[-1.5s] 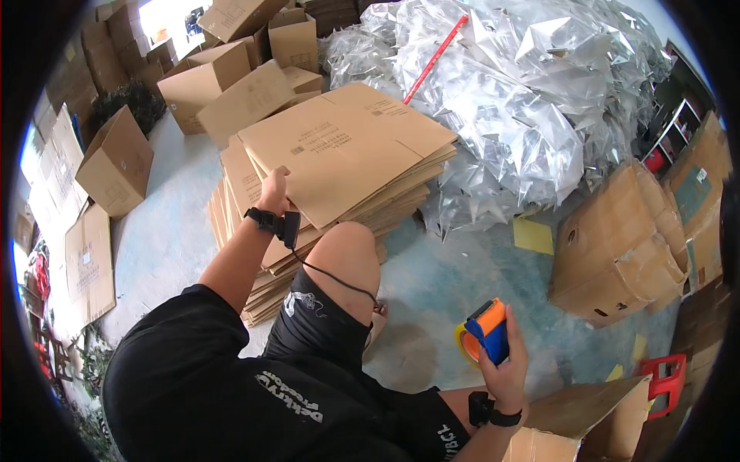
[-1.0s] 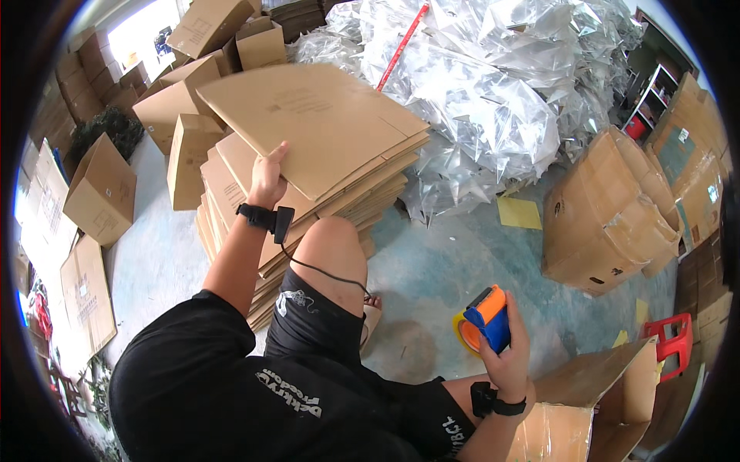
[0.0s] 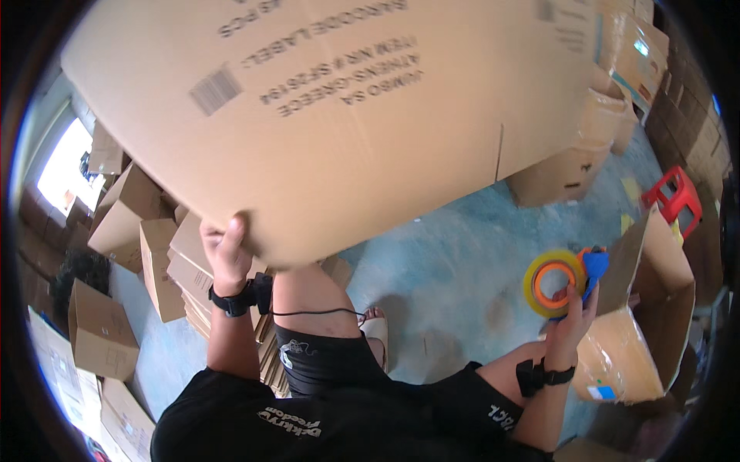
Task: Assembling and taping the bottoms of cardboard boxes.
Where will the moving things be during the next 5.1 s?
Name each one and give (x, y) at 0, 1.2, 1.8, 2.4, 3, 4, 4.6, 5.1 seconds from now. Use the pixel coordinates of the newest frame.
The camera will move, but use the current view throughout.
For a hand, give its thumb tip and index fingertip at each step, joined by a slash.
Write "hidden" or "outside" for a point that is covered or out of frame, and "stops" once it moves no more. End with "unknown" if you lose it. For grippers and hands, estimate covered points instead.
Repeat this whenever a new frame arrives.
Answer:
blue and orange tape dispenser: (564, 281) (586, 293) (516, 334) (498, 352) (522, 390) (545, 350) (546, 323) (525, 318)
brown printed cardboard box: (335, 115) (492, 281) (499, 291) (496, 294) (470, 269) (473, 282) (478, 270) (482, 270)
left hand: (234, 224)/(235, 199) (429, 284)/(446, 269) (452, 243)/(440, 240) (455, 232)/(436, 231) (371, 197)/(349, 218) (414, 260)/(380, 259) (385, 301)/(393, 277) (395, 270)/(420, 203)
right hand: (569, 284)/(583, 263) (596, 307)/(596, 279) (531, 345)/(535, 324) (513, 366)/(517, 333) (539, 397)/(536, 364) (560, 354)/(537, 327) (556, 324)/(543, 306) (532, 318)/(526, 302)

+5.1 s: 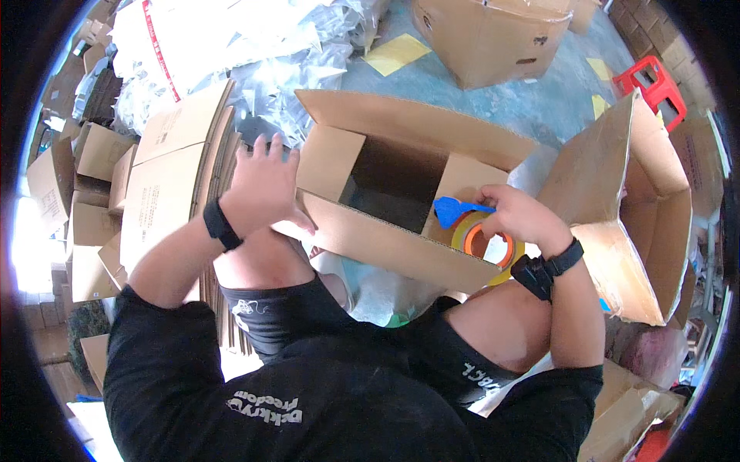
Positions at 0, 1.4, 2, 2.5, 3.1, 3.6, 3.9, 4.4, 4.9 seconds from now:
blue and orange tape dispenser: (480, 234) (552, 128) (468, 218) (505, 163) (481, 197) (414, 204) (403, 205) (382, 194) (379, 198)
brown printed cardboard box: (405, 185) (414, 190) (394, 194) (388, 199) (381, 208) (379, 204) (343, 202) stops
left hand: (301, 210)/(299, 125) (365, 189)/(320, 141) (328, 147)/(327, 162) (333, 150)/(334, 155) (337, 147)/(339, 147) (328, 148)/(334, 144) (350, 169)/(379, 184) (360, 159)/(365, 176) (291, 112)/(281, 128)
right hand: (488, 235)/(479, 211) (548, 136)/(551, 112) (475, 215)/(471, 190) (515, 151)/(509, 145) (487, 202)/(499, 157) (414, 242)/(423, 152) (400, 251)/(397, 173) (403, 229)/(370, 163) (389, 208)/(370, 164)

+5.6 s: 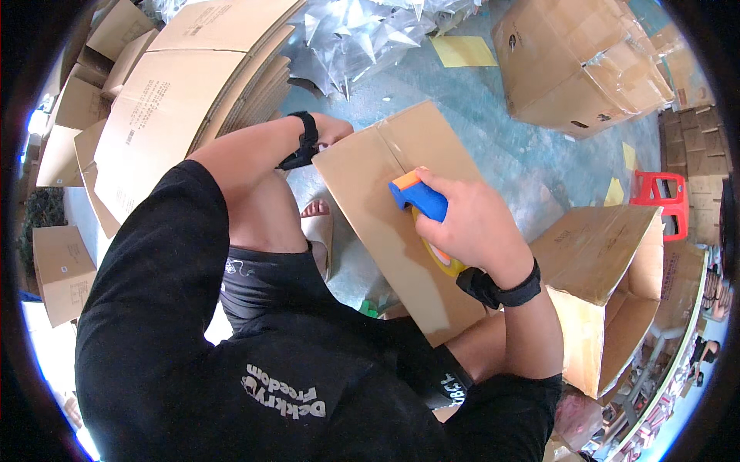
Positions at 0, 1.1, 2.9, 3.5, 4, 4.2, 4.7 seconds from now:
blue and orange tape dispenser: (424, 208) (510, 361) (573, 261) (468, 273) (468, 287) (506, 305) (500, 305)
brown printed cardboard box: (414, 214) (439, 238) (483, 174) (493, 175) stops
left hand: (350, 159)/(351, 158) (409, 127)/(387, 138) (401, 159)/(376, 177) (456, 220)/(445, 239) (453, 219)/(440, 231) (432, 138)/(421, 148) (419, 135)/(402, 139)
right hand: (427, 216)/(427, 179) (513, 387)/(515, 347) (576, 272)/(602, 245) (458, 313)/(479, 258) (453, 330)/(475, 278) (502, 341)/(511, 295) (502, 331)/(504, 296)

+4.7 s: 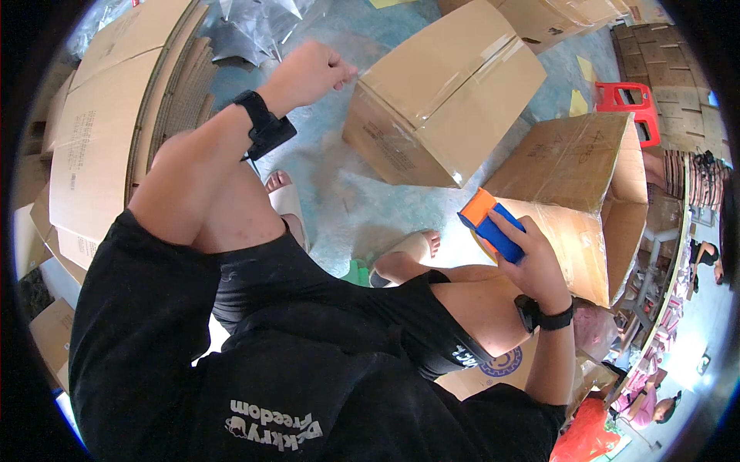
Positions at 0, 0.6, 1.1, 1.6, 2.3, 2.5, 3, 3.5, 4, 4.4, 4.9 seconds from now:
blue and orange tape dispenser: (493, 226) (465, 215) (383, 179) (510, 122) (391, 240) (393, 211) (491, 166) (479, 158) (450, 171) (491, 204) (465, 168)
brown printed cardboard box: (445, 95) (445, 95) (439, 80) (439, 62) (419, 86) (454, 81) (462, 74) (422, 52) stops
left hand: (355, 71)/(338, 82) (349, 22)/(321, 27) (382, 62)/(340, 32) (362, 44)/(344, 21) (349, 15)/outside (423, 85)/(414, 45) (402, 131)/(424, 76) (347, 71)/(360, 38) (414, 117)/(413, 134) (305, 27)/(300, 36) (313, 55)/(306, 29)
right hand: (502, 253)/(494, 215) (473, 216)/(458, 182) (388, 182)/(381, 166) (522, 119)/(528, 88) (399, 254)/(385, 189) (400, 232)/(402, 173) (490, 195)/(505, 131) (484, 193)/(492, 126) (449, 213)/(460, 148) (503, 238)/(495, 186) (473, 176)/(463, 140)

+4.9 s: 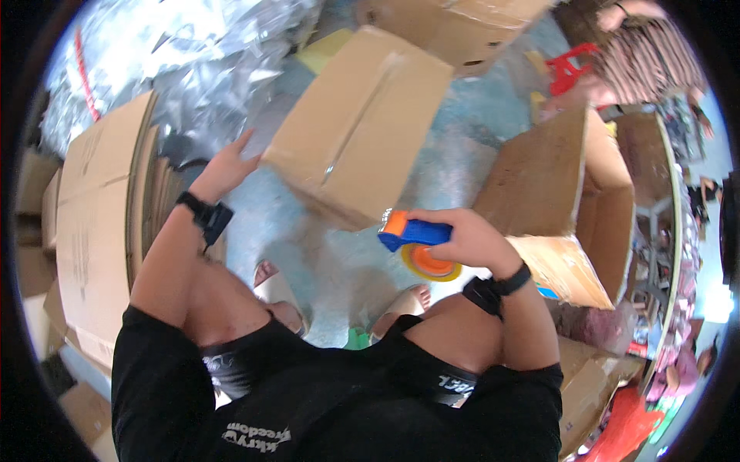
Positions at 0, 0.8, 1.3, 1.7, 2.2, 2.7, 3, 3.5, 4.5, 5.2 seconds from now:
blue and orange tape dispenser: (420, 239) (379, 257) (382, 258) (388, 255) (388, 231) (374, 241) (374, 255) (438, 315) (261, 364) (468, 217)
brown printed cardboard box: (358, 125) (377, 145) (374, 144) (368, 143) (361, 140) (327, 137) (358, 143) (489, 162) (41, 204) (41, 204)
left hand: (260, 156)/(250, 128) (349, 245)/(354, 200) (339, 259)/(349, 199) (277, 129)/(266, 120) (255, 118)/(262, 121) (337, 82)/outside (330, 148)/(361, 16) (388, 308)/(536, 224) (97, 303)/(95, 297) (118, 292)/(122, 292)
right hand: (428, 245)/(412, 211) (373, 261)/(370, 239) (376, 264)/(371, 239) (390, 261)/(382, 233) (385, 243)/(392, 224) (369, 252)/(377, 223) (357, 267)/(373, 237) (427, 323)/(452, 288) (322, 352)/(218, 359) (475, 229)/(495, 182)

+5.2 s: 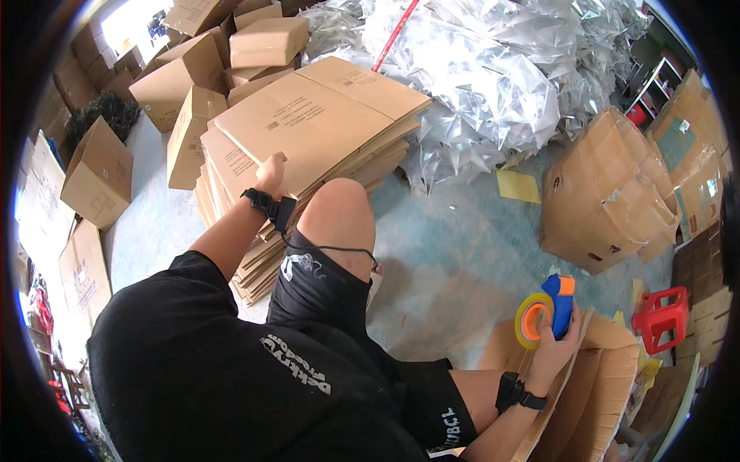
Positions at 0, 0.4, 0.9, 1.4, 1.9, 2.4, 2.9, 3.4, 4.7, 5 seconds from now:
blue and orange tape dispenser: (547, 312) (545, 312) (543, 318) (543, 313) (541, 310) (542, 308) (589, 335) (578, 349) (474, 330) (464, 355)
brown printed cardboard box: (318, 121) (320, 113) (317, 109) (322, 124) (325, 103) (329, 50) (516, 224) (497, 260) (509, 254) (492, 259)
left hand: (284, 157)/(278, 161) (292, 144)/(296, 151) (281, 133)/(286, 129) (268, 143)/(270, 146) (285, 112)/(289, 108) (262, 104)/(264, 83) (441, 134)/(450, 122) (465, 223)/(461, 223) (445, 173)/(472, 162) (436, 174)/(451, 166)
right hand: (547, 320)/(572, 301) (545, 323)/(571, 306) (545, 327)/(569, 309) (544, 321)/(569, 305) (543, 318)/(568, 302) (542, 317)/(567, 304) (581, 350)/(588, 346) (576, 365)/(580, 357) (485, 345)/(496, 323) (477, 375)/(484, 342)

